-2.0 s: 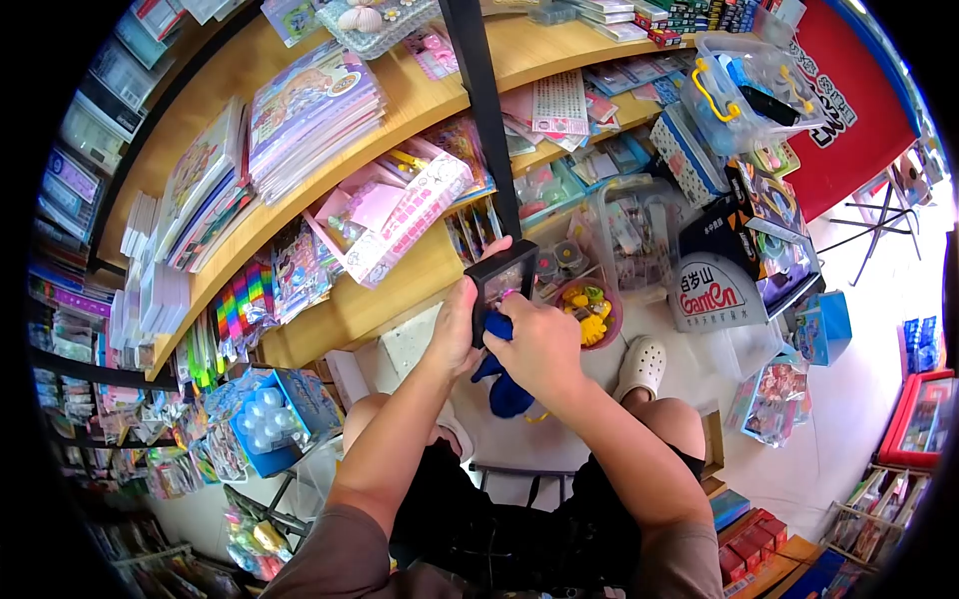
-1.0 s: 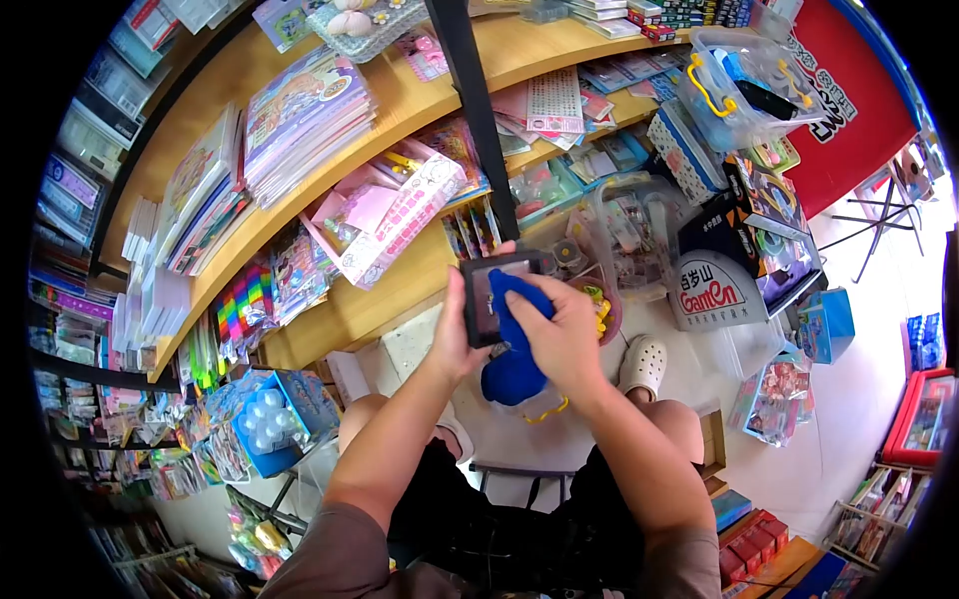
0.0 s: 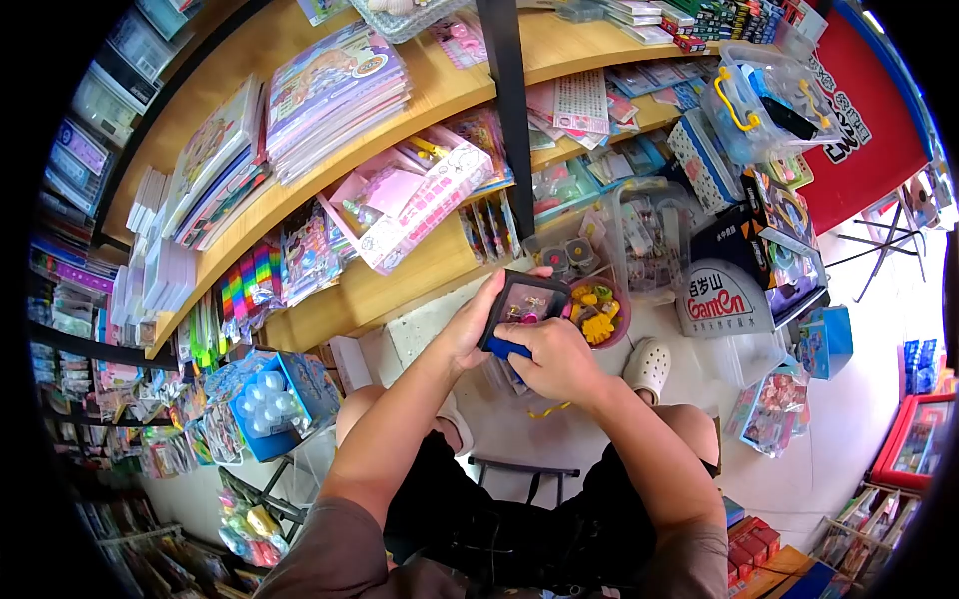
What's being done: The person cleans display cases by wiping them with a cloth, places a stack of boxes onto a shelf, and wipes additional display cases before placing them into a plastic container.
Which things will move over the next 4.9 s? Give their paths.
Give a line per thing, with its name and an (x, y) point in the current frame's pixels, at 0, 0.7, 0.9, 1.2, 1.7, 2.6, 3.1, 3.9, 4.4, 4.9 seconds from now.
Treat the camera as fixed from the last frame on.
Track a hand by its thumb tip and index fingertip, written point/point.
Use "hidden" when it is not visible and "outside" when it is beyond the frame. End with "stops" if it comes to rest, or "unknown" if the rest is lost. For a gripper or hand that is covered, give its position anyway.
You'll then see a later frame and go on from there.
black-framed square display case with pink trinket: (524, 311) (488, 286) (496, 292) (506, 295) (491, 303) (494, 296) (489, 289) (510, 307) (516, 302) (530, 323)
blue cleaning cloth: (509, 352) (515, 382) (523, 348) (518, 341) (494, 376) (484, 349) (487, 361) (527, 299) (523, 314) (535, 301)
left hand: (500, 260)/(550, 273) (421, 238)/(505, 224) (427, 249)/(514, 237) (450, 263)/(531, 251) (432, 259)/(518, 253) (443, 258)/(518, 249) (451, 250)/(498, 249) (474, 270)/(513, 267) (530, 311)/(517, 271) (553, 364)/(524, 262)
right hand: (518, 355)/(498, 335) (502, 378)/(497, 356) (512, 355)/(507, 326) (493, 361)/(475, 322) (467, 405)/(446, 397) (469, 345)/(469, 326) (476, 341)/(476, 327) (534, 267)/(545, 259) (526, 269)/(534, 257) (532, 295)/(532, 273)

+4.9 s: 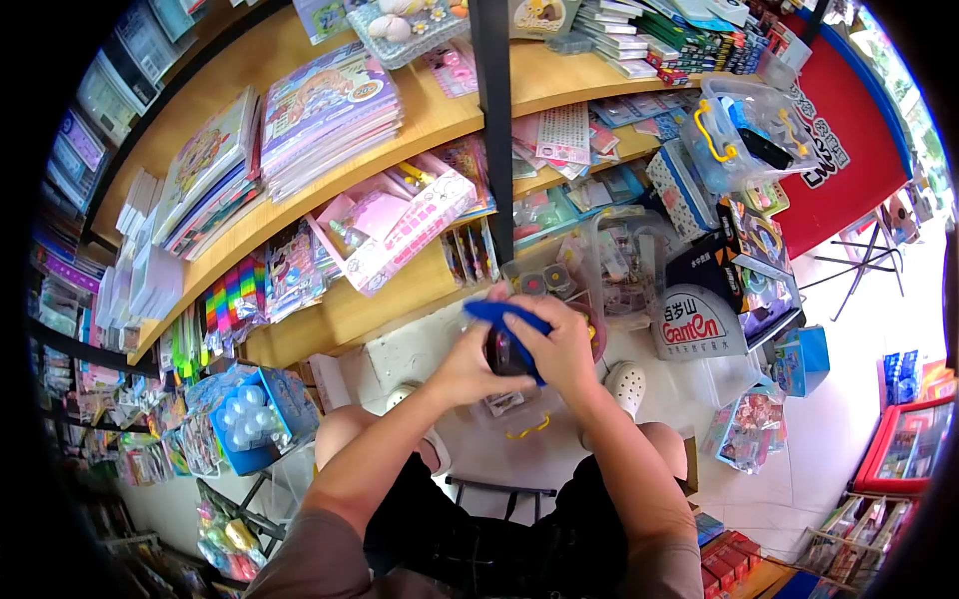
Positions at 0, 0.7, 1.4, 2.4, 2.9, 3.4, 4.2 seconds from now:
black-framed square display case with pink trinket: (509, 347) (475, 335) (468, 296) (467, 282) (444, 281) (439, 280) (485, 286)
blue cleaning cloth: (514, 326) (528, 306) (527, 326) (468, 317) (485, 361) (545, 339) (535, 317)
left hand: (530, 386)/(504, 289) (450, 300)/(474, 302) (428, 282)/(456, 276) (434, 275)/(462, 271) (417, 276)/(437, 269) (410, 269)/(427, 262) (465, 292)/(475, 279)
right hand: (511, 321)/(512, 300) (505, 301)/(511, 272) (534, 311)/(540, 305) (471, 332)/(474, 316) (505, 324)/(505, 319) (577, 297)/(548, 294) (488, 331)/(500, 311)

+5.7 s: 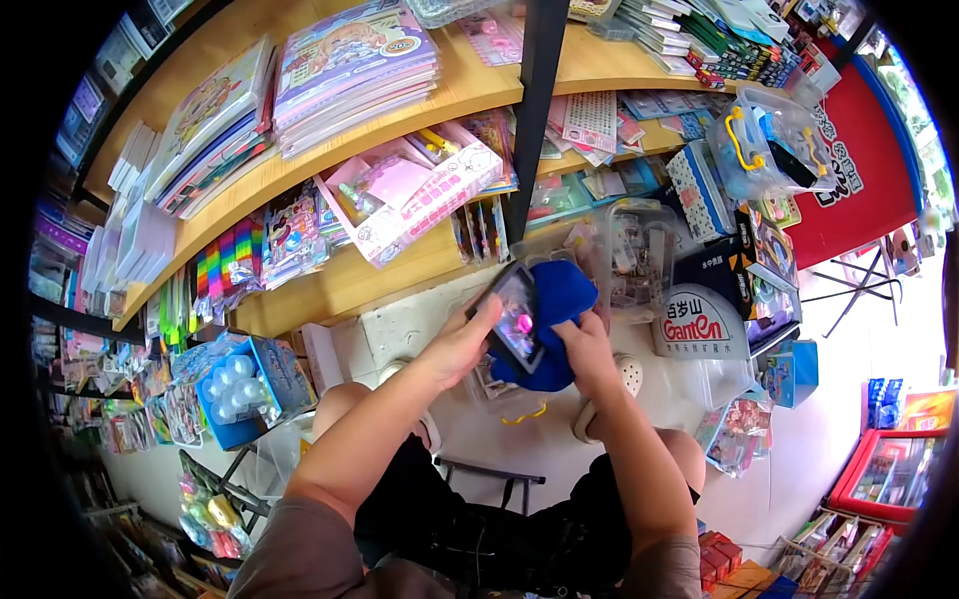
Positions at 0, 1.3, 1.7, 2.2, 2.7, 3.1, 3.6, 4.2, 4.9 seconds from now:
black-framed square display case with pink trinket: (512, 317) (486, 309) (503, 305) (492, 325) (507, 338) (502, 310) (481, 315) (468, 332) (440, 338)
blue cleaning cloth: (556, 317) (573, 320) (540, 316) (534, 327) (536, 321) (530, 307) (505, 300) (484, 322) (462, 320)
left hand: (481, 283)/(513, 284) (443, 258)/(502, 246) (514, 300)/(513, 251) (502, 274)/(520, 260) (525, 305)/(534, 294) (503, 279)/(521, 274) (477, 272)/(498, 273) (477, 302)/(473, 281) (453, 304)/(457, 284)
right hand: (547, 314)/(543, 302) (594, 312)/(581, 287) (550, 314)/(538, 292) (543, 326)/(531, 307) (538, 319)/(546, 284) (375, 481)/(363, 410) (516, 379)/(461, 337) (374, 494)/(339, 498) (441, 425)/(429, 421)

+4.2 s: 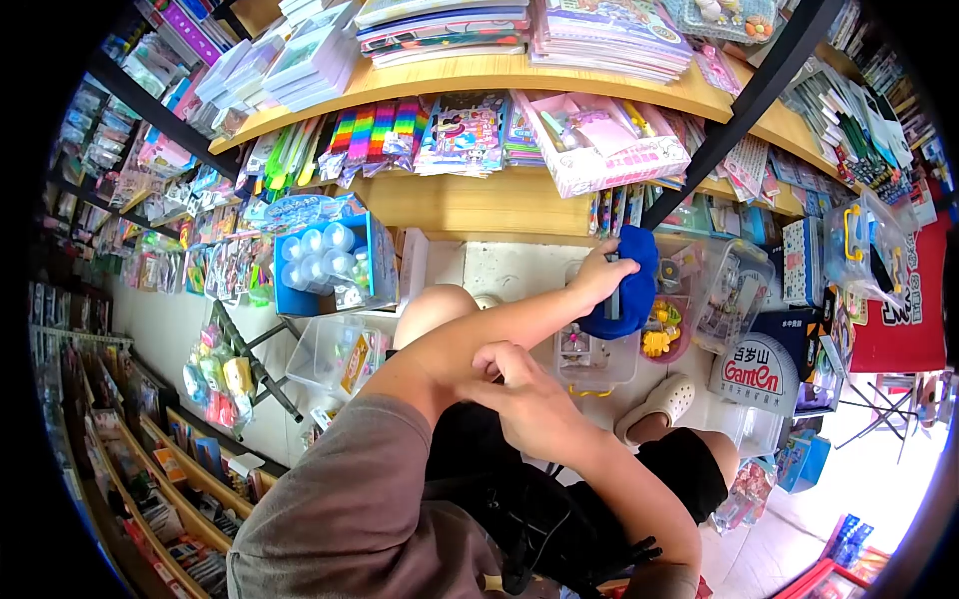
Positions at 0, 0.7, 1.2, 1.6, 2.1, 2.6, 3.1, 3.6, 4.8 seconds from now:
black-framed square display case with pink trinket: (611, 288) (597, 280) (626, 293) (647, 297) (648, 303) (659, 270) (666, 283) (663, 271) (658, 269)
blue cleaning cloth: (629, 285) (623, 272) (654, 278) (667, 293) (672, 305) (725, 317) (681, 293) (707, 307) (655, 312)
left hand: (635, 264)/(629, 247) (626, 255)/(628, 241) (658, 267)/(658, 257) (673, 253)/(669, 255) (662, 231)/(680, 269) (635, 191)/(688, 243) (661, 215)/(694, 253) (644, 194)/(691, 235) (669, 223)/(678, 224)
right hand: (505, 398)/(468, 391) (597, 351)/(589, 344) (650, 284)/(673, 270) (671, 281)/(671, 271) (669, 312)/(675, 289) (759, 305)/(740, 285) (682, 297)/(696, 284) (727, 293)/(722, 273) (669, 295)/(672, 290)

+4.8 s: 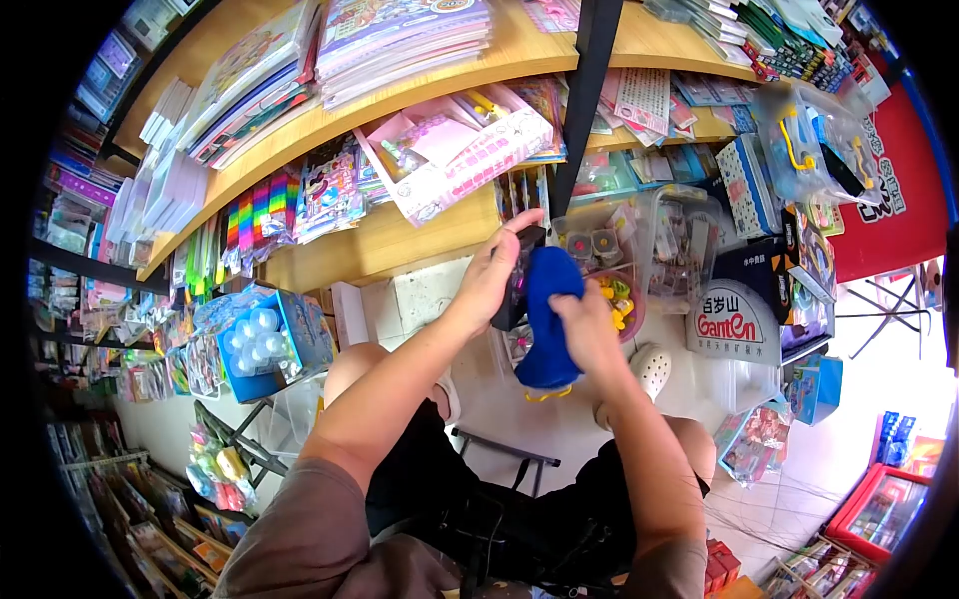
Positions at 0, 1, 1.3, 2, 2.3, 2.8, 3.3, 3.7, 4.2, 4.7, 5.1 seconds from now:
black-framed square display case with pink trinket: (517, 280) (510, 271) (520, 264) (527, 270) (520, 270) (563, 266) (534, 264) (558, 275) (532, 270) (543, 272) (531, 269)
blue cleaning cloth: (550, 317) (535, 306) (515, 328) (534, 308) (601, 322) (592, 325) (601, 311) (602, 280) (576, 310) (598, 282) (551, 309)
left hand: (502, 227)/(539, 213) (496, 255)/(535, 206) (492, 240)/(531, 201) (462, 210)/(550, 212) (444, 196)/(555, 211) (502, 210)/(539, 220) (491, 205)/(569, 220) (523, 223)/(579, 234) (490, 207)/(561, 225) (510, 213)/(571, 224) (518, 235)/(555, 222)
right hand: (559, 296)/(568, 285) (534, 320)/(559, 294) (513, 341)/(536, 306) (539, 314)/(547, 290) (654, 273)/(634, 266) (592, 281)/(610, 266) (652, 269)/(646, 259) (589, 271)/(603, 267) (595, 276)/(591, 263) (585, 283)/(613, 267) (542, 312)/(569, 293)

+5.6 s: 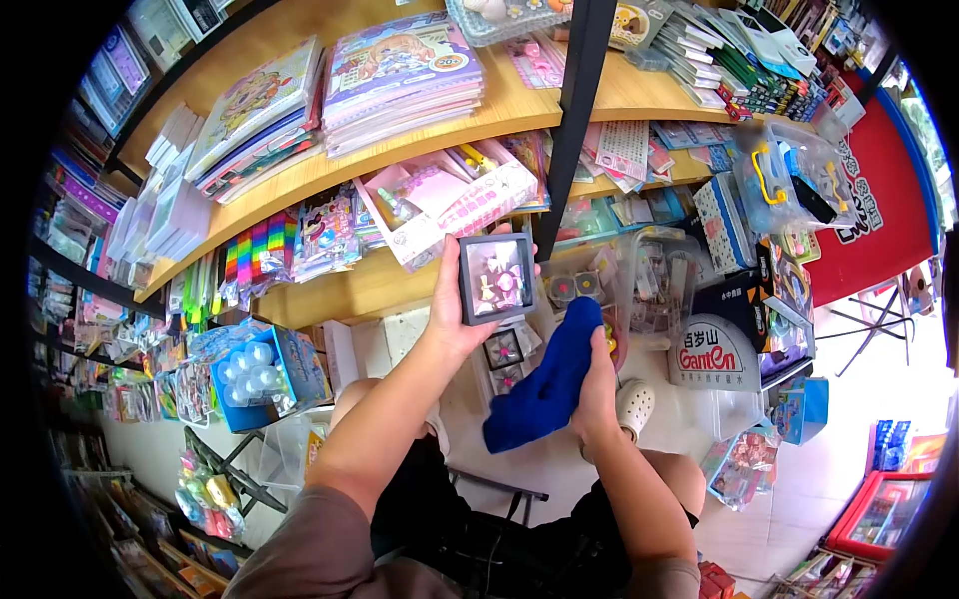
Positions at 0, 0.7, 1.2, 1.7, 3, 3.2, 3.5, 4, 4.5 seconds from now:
black-framed square display case with pink trinket: (496, 277) (512, 293) (507, 296) (514, 300) (520, 308) (520, 315) (509, 293) (524, 319) (517, 334)
blue cleaning cloth: (550, 380) (527, 341) (530, 355) (531, 339) (523, 341) (511, 389) (507, 427) (569, 322) (548, 364)
left hand: (439, 233)/(509, 227) (477, 256)/(522, 243) (464, 258)/(517, 243) (487, 295)/(526, 249) (502, 311)/(538, 262) (501, 310)/(539, 269) (467, 247)/(528, 246) (501, 269)/(543, 287) (511, 289)/(536, 298)
right hand: (595, 329)/(567, 325) (527, 323)/(539, 320) (542, 319)/(554, 322) (532, 340)/(543, 310) (523, 355)/(526, 327) (500, 381)/(493, 349) (495, 404)/(476, 393) (558, 329)/(560, 308) (540, 355)/(535, 329)

